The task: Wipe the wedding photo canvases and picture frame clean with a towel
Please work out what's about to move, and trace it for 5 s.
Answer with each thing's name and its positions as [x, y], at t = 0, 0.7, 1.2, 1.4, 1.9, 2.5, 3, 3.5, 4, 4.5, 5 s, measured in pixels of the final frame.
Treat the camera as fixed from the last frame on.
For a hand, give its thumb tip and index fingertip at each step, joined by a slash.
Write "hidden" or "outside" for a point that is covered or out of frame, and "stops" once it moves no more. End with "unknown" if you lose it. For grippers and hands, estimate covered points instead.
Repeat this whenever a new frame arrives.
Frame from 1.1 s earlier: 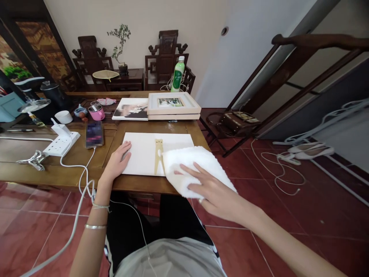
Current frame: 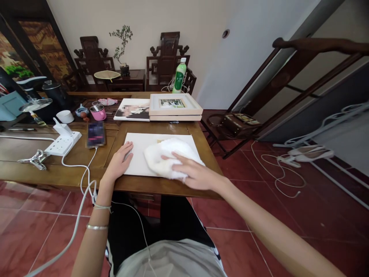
white fluffy towel: [171, 158] [158, 177] [156, 142] [145, 155] [161, 140] [161, 132] [199, 163] [187, 137] [197, 166] [186, 136] [200, 171]
left hand: [133, 154]/[136, 145] [133, 154]/[136, 145] [129, 148]/[132, 140] [122, 144]/[128, 137] [133, 152]/[135, 146] stops
right hand: [184, 176]/[170, 178] [162, 201]/[143, 198] [148, 155]/[138, 149] [139, 174]/[126, 170] [156, 152]/[148, 149] [155, 138]/[150, 137] [205, 182]/[196, 184] [179, 149]/[175, 147] [199, 186]/[190, 190] [174, 146]/[172, 146] [193, 192]/[191, 199]

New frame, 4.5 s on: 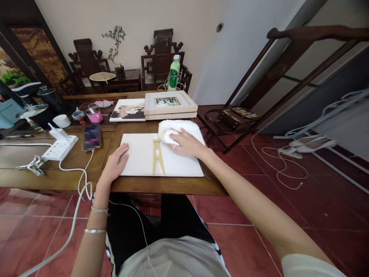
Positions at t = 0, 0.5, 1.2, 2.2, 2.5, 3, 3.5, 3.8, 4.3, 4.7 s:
white fluffy towel: [180, 134] [195, 169] [182, 137] [183, 136] [196, 168] [180, 133] [197, 173] [186, 149] [169, 149] [164, 158]
right hand: [170, 145]/[168, 145] [189, 190]/[188, 197] [171, 149]/[169, 150] [174, 148]/[170, 148] [201, 189]/[189, 193] [171, 142]/[168, 143] [200, 195]/[194, 200] [183, 163]/[180, 164] [159, 161]/[152, 160] [166, 176]/[158, 180]

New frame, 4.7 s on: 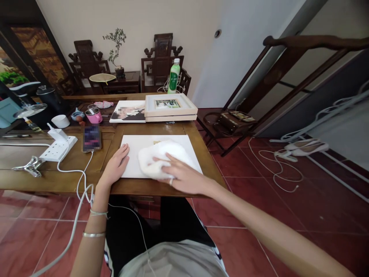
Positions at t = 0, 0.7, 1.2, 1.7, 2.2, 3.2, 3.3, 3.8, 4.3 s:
white fluffy towel: [165, 160] [158, 175] [157, 140] [153, 166] [140, 137] [190, 163] [186, 153] [185, 146] [187, 154]
right hand: [167, 178]/[158, 182] [157, 200]/[143, 199] [145, 151]/[142, 150] [156, 188]/[147, 189] [128, 142]/[130, 144] [188, 179]/[193, 184] [183, 167]/[187, 171] [179, 158]/[181, 162] [185, 169]/[188, 173]

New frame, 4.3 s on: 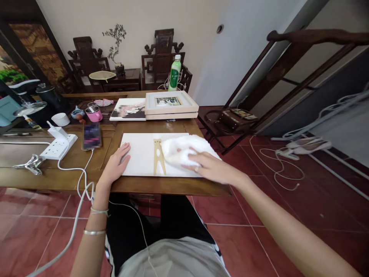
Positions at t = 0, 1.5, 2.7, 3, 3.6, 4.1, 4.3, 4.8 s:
white fluffy towel: [188, 152] [162, 160] [156, 161] [159, 140] [157, 157] [136, 134] [143, 135] [188, 147]
right hand: [186, 167]/[188, 171] [155, 180]/[145, 180] [155, 180]/[146, 180] [146, 150]/[141, 147] [156, 174]/[149, 175] [122, 139]/[123, 141] [132, 136]/[133, 137] [181, 158]/[179, 161]

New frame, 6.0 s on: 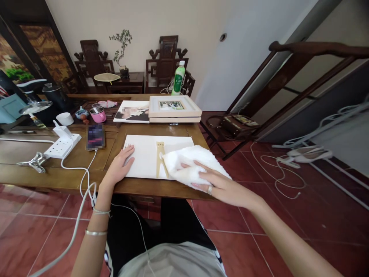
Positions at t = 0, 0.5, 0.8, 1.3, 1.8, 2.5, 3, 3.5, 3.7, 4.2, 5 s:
white fluffy towel: [193, 165] [187, 138] [197, 170] [185, 139] [200, 176] [175, 144] [177, 163] [169, 145] [168, 165] [164, 140] [165, 150]
right hand: [192, 185]/[191, 185] [175, 151]/[176, 154] [197, 190]/[198, 198] [174, 147]/[178, 152] [196, 197]/[200, 206] [164, 150]/[159, 150] [174, 183]/[165, 185] [157, 156]/[152, 155] [155, 187]/[148, 183] [151, 150]/[150, 150] [155, 164]/[152, 163]

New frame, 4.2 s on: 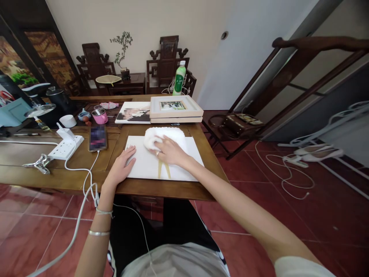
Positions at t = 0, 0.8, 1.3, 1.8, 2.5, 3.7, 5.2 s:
white fluffy towel: [165, 141] [166, 151] [149, 164] [163, 142] [186, 141] [193, 162] [174, 144]
left hand: [136, 158]/[138, 150] [136, 158]/[139, 150] [124, 151]/[130, 142] [136, 158]/[139, 151] stops
right hand: [152, 150]/[152, 150] [157, 164]/[153, 164] [144, 182]/[139, 183] [149, 151]/[151, 153] [173, 139]/[175, 144] [188, 178]/[198, 184] [161, 145]/[165, 152]

